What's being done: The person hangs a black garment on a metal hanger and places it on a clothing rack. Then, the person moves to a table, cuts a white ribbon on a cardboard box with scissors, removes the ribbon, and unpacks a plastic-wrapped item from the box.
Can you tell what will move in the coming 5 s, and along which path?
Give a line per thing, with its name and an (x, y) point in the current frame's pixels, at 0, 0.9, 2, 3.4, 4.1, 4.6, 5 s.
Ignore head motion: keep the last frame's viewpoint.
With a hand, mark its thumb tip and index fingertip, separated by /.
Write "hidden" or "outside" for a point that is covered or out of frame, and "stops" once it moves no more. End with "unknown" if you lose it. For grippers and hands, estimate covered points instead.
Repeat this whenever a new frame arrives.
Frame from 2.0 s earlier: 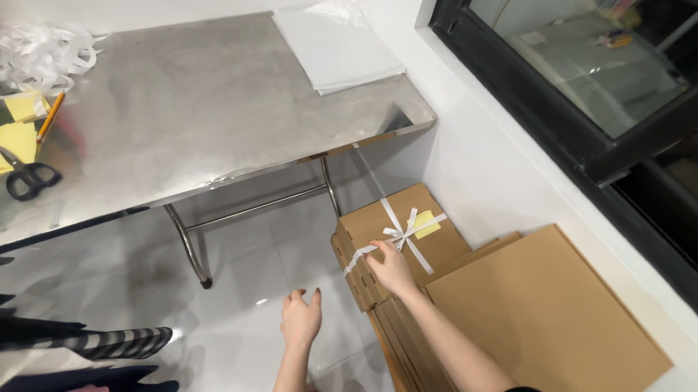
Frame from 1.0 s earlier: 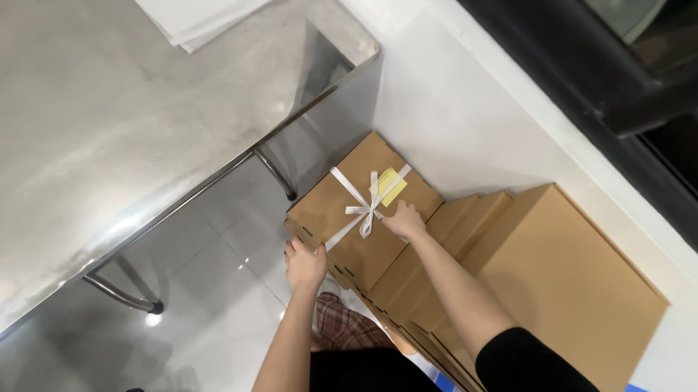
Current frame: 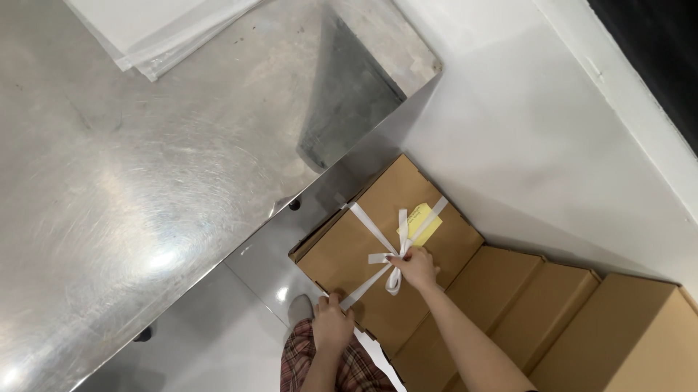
brown cardboard box: (387, 257) (384, 283) outside outside outside stops
white tied ribbon: (399, 256) (388, 267) outside outside outside stops
yellow handwritten note: (421, 224) (410, 234) outside outside outside outside outside
left hand: (348, 311)/(337, 298) (317, 325)/(295, 320) outside outside outside outside outside
right hand: (389, 256)/(404, 266) (381, 266)/(387, 274) outside outside outside outside outside

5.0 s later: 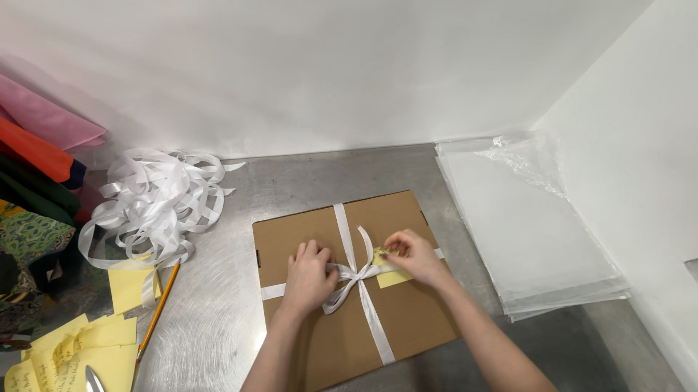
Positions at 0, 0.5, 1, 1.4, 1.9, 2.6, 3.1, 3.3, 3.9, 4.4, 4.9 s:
yellow handwritten note: (393, 267) (399, 264) (395, 264) (403, 222) (352, 262) (216, 353) (116, 364) (101, 346) (105, 341) (92, 352) (92, 352)
left hand: (332, 273)/(329, 270) (375, 283)/(366, 257) (370, 280)/(364, 256) (371, 277)/(361, 256) (320, 293)/(291, 257) (210, 369)/(203, 355) (99, 381)/outside (94, 365)/(93, 368) (123, 350)/(91, 344) (242, 287)/(231, 273) (341, 274)/(337, 269)
right hand: (388, 258)/(385, 246) (408, 247)/(409, 247) (399, 246)/(403, 248) (416, 209)/(417, 210) (365, 240)/(360, 235) (211, 313)/(213, 321) (159, 352)/(159, 307) (170, 368)/(170, 342) (201, 337)/(199, 326) (336, 254)/(330, 248) (371, 250)/(385, 258)

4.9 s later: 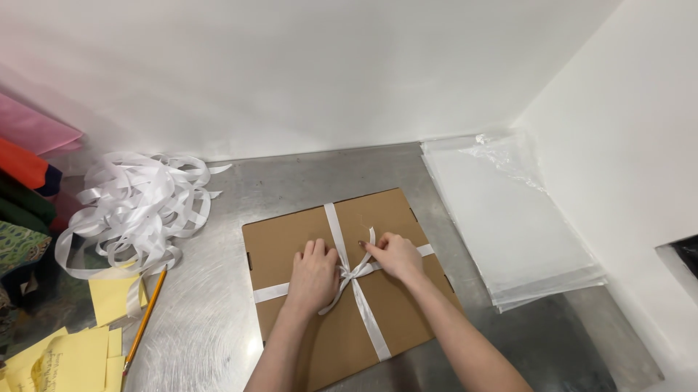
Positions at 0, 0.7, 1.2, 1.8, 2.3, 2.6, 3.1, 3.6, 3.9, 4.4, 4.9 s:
left hand: (334, 273)/(330, 268) (321, 278)/(314, 285) (278, 320)/(271, 330) (321, 276)/(320, 277) (338, 279)/(335, 283) (337, 279)/(336, 282) (337, 278)/(337, 281) (337, 278)/(336, 280) (338, 277)/(337, 279) (256, 286)/(256, 285) outside
right hand: (363, 247)/(377, 254) (373, 224)/(374, 231) (387, 177)/(386, 175) (364, 280)/(364, 269) (358, 274)/(364, 270) (357, 269)/(362, 269) (376, 273)/(381, 272) (373, 277)/(370, 244) (357, 279)/(355, 277) (354, 279)/(347, 271) (288, 323)/(285, 324)

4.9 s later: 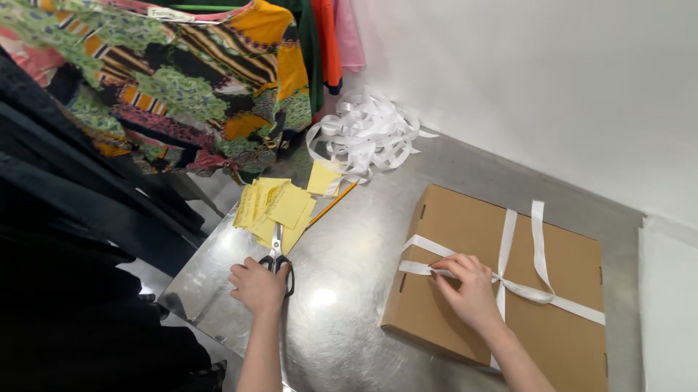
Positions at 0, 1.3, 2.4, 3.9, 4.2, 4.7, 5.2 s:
dark-handled scissors: (276, 253) (310, 250) (558, 324) (548, 319) stops
left hand: (289, 266)/(254, 268) (318, 254)/(312, 262) (555, 340)/(541, 339) (487, 280)/(495, 270) stops
right hand: (436, 275)/(432, 274) (407, 275)/(404, 270) (548, 356)/(542, 354) (555, 347)/(562, 354) stops

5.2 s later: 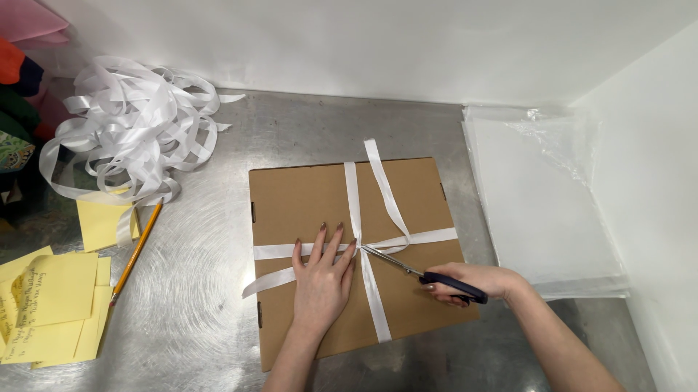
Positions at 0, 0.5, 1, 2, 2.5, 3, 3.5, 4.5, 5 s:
right hand: (426, 290)/(437, 295) (431, 288)/(438, 289) (425, 283)/(437, 286) (423, 281)/(439, 285) (429, 284)/(443, 286) (425, 286)/(440, 289) (424, 283)/(443, 289) (416, 280)/(438, 284) (415, 280)/(433, 285)

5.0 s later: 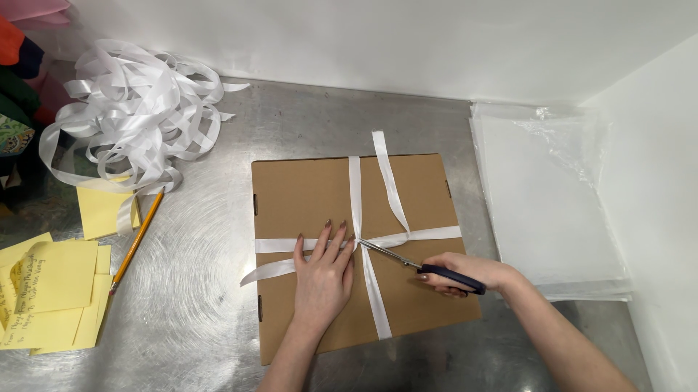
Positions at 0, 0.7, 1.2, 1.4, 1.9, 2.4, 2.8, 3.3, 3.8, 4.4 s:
dark-handled scissors: (412, 265) (408, 272) (403, 276) (401, 276) (396, 271) (401, 273) (407, 276) (410, 280) stops
left hand: (346, 257)/(353, 244) (347, 257)/(353, 240) (346, 258)/(353, 237) (347, 258)/(352, 238) (346, 259)/(351, 237) (342, 257)/(348, 235) (337, 249)/(343, 235) (349, 206)/(359, 200) (326, 216)/(324, 194) (359, 242)/(358, 233)
right hand: (419, 278)/(437, 284) (411, 277)/(427, 296) (407, 280)/(419, 305) (398, 287)/(420, 299) (393, 272)/(407, 294) (402, 274)/(415, 304) (412, 278)/(420, 308) (414, 289)/(424, 312) (419, 285)/(424, 312) (414, 294)/(421, 313)

